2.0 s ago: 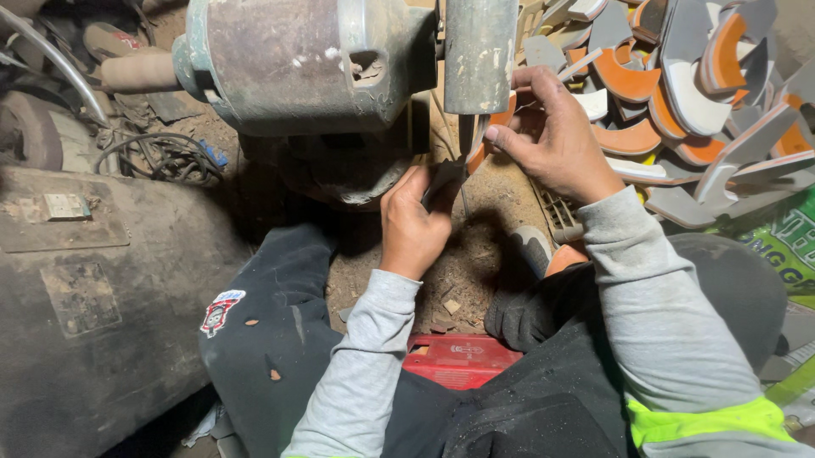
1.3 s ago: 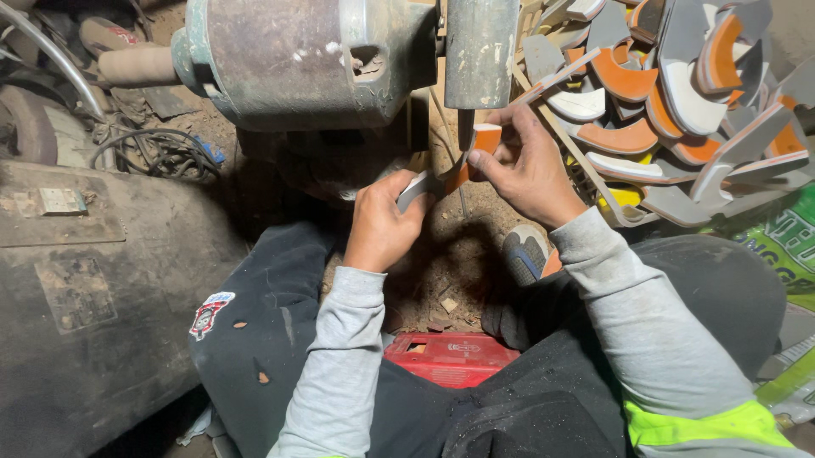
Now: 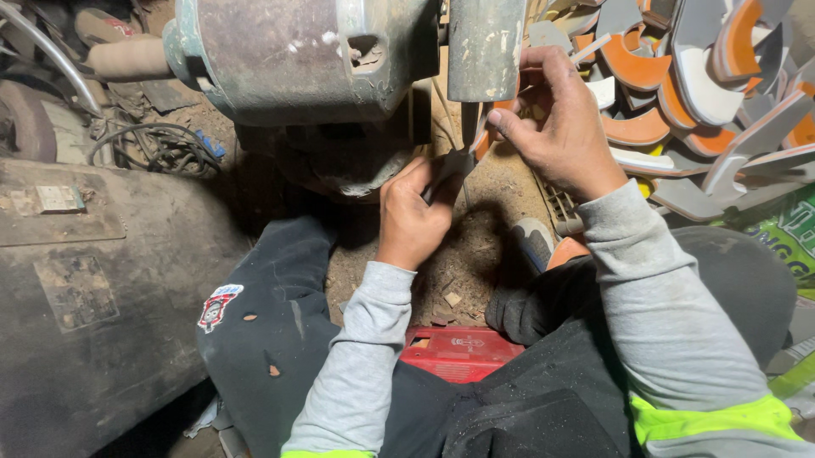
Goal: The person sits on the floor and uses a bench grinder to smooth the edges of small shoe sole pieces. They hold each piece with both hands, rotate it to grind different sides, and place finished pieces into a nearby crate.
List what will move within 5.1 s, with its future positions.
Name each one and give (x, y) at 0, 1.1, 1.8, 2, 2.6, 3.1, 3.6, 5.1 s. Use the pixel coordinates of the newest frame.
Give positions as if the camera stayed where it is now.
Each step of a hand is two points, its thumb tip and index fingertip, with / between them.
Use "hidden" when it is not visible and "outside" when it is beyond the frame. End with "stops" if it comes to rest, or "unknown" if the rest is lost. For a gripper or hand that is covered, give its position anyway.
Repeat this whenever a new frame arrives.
grey and orange curved sole piece: (474, 150) (462, 159) (459, 157) (442, 174) (473, 152) (428, 185) (473, 152) (463, 164)
left hand: (454, 181)/(457, 164) (421, 193)/(428, 172) (422, 176)/(426, 165) (404, 172)/(405, 168) (427, 171)/(432, 151) (383, 173)/(391, 162) (426, 169)/(446, 162) (426, 174)/(429, 155)
right hand: (492, 116)/(511, 62) (502, 154)/(504, 124) (497, 124)/(497, 97) (483, 153)/(487, 135) (517, 115)/(520, 89) (487, 184)/(488, 173) (522, 103)/(526, 100) (521, 134)/(523, 128)

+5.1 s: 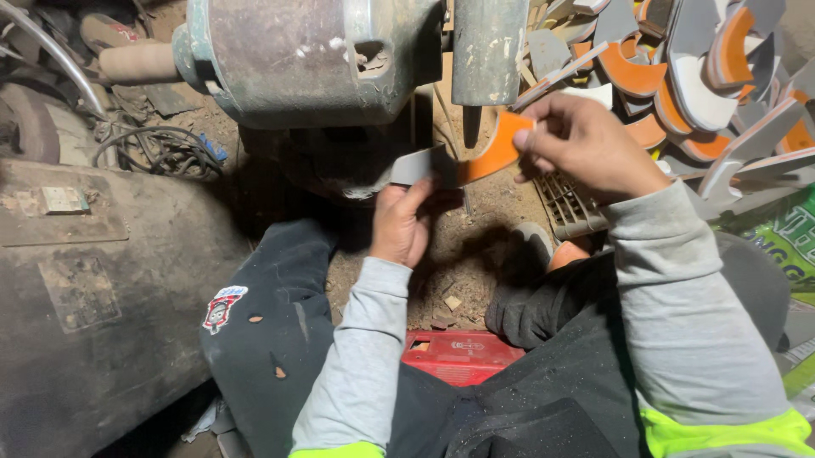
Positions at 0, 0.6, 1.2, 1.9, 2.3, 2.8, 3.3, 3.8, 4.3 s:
grey and orange curved sole piece: (463, 168) (475, 153) (463, 163) (457, 174) (475, 153) (465, 162) (451, 177) (447, 173) (457, 166)
left hand: (427, 178)/(430, 159) (443, 173)/(470, 166) (430, 178)/(452, 175) (431, 191)/(435, 173) (445, 172)/(468, 164) (436, 174)/(455, 167) (419, 190)/(432, 182) (423, 184)/(423, 166) (430, 176)/(445, 173)
right hand: (521, 139)/(523, 133) (519, 94)/(526, 96) (504, 114)/(503, 106) (515, 158)/(519, 151) (517, 102)/(530, 95) (506, 113)/(514, 105) (491, 147)/(504, 140) (506, 175)/(511, 161) (505, 132)/(519, 129)

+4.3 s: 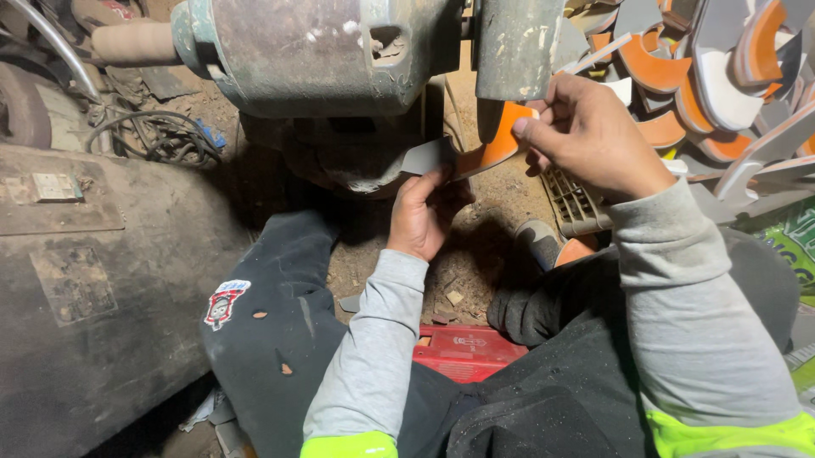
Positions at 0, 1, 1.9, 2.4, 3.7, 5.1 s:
grey and orange curved sole piece: (466, 160) (485, 159) (471, 158) (465, 167) (447, 172) (449, 168)
left hand: (437, 169)/(453, 167) (451, 176)/(459, 153) (439, 174)/(453, 167) (439, 195)/(444, 169) (423, 186)/(424, 165) (430, 191)/(432, 170)
right hand: (519, 126)/(533, 124) (546, 122)/(550, 104) (519, 113)/(539, 112) (528, 165)/(534, 143) (507, 180)/(515, 162) (507, 181)/(509, 163)

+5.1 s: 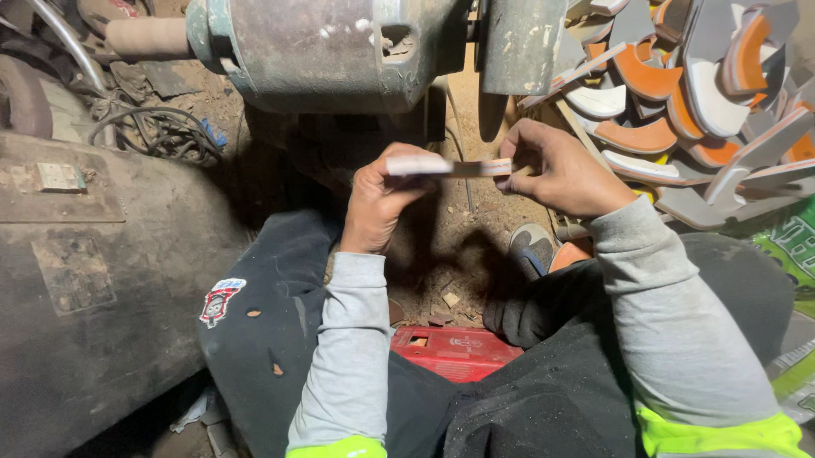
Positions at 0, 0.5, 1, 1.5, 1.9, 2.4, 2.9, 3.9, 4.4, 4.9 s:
grey and orange curved sole piece: (450, 168) (460, 162) (444, 165) (460, 177) (484, 156) (487, 151) (476, 155) (424, 181) (430, 210) (512, 226)
left hand: (431, 190)/(434, 170) (438, 163)/(446, 157) (417, 164)/(423, 168) (441, 184)/(443, 169) (455, 162)/(472, 150) (458, 154)/(482, 144) (441, 158)/(465, 149) (406, 163)/(410, 159) (403, 166)/(416, 170) (434, 215)/(439, 204)
right hand: (506, 182)/(508, 164) (521, 151)/(526, 140) (499, 160)/(507, 148) (523, 164)/(520, 155) (540, 109)/(543, 108) (543, 88)/(548, 89) (522, 110)/(526, 106) (478, 220)/(491, 207) (489, 276)/(485, 254) (529, 254)/(519, 227)

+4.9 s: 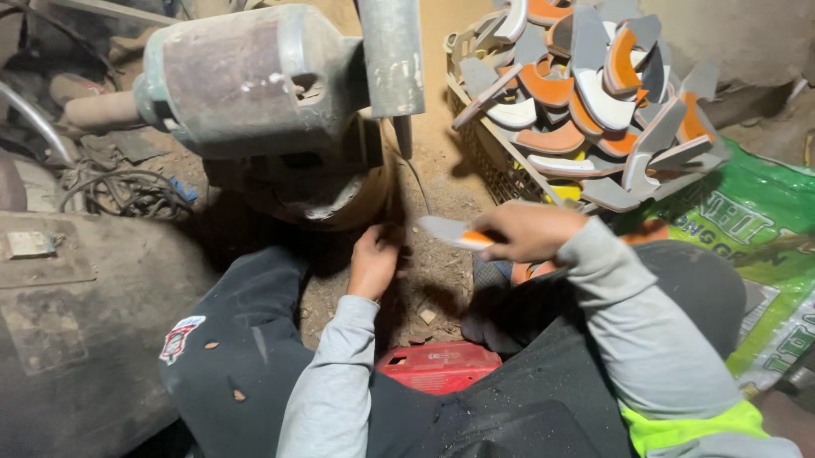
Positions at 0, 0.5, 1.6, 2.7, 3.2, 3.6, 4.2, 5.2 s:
grey and orange curved sole piece: (466, 237) (651, 117) (646, 91) stops
left hand: (396, 237)/(401, 227) (407, 270)/(403, 252) (403, 313)/(385, 282) (495, 202)/(485, 178) (500, 206)/(486, 195) (480, 213)/(482, 187) (440, 186)/(457, 191) (442, 192)/(459, 198)
right hand: (485, 261)/(474, 237) (638, 112)/(647, 100) (534, 110)/(537, 103) (459, 176)/(442, 149) (448, 165)/(441, 137) (445, 159)/(444, 133) (435, 140)/(436, 121) (436, 150)/(441, 132)

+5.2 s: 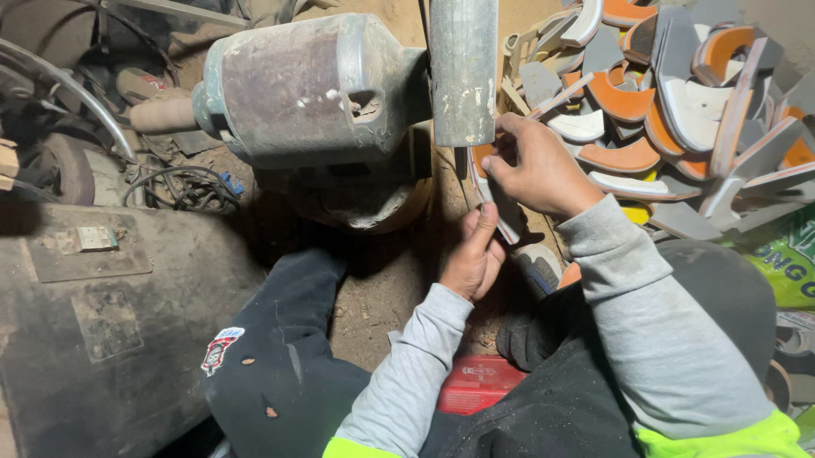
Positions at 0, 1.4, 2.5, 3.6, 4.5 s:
left hand: (488, 204)/(505, 210) (506, 205)/(524, 203) (511, 213)/(529, 202) (561, 220)/(567, 199) (542, 219)/(549, 192)
right hand: (486, 161)/(492, 141) (494, 162)/(491, 138) (492, 175)/(478, 144) (497, 185)/(509, 153) (493, 159)/(507, 133)

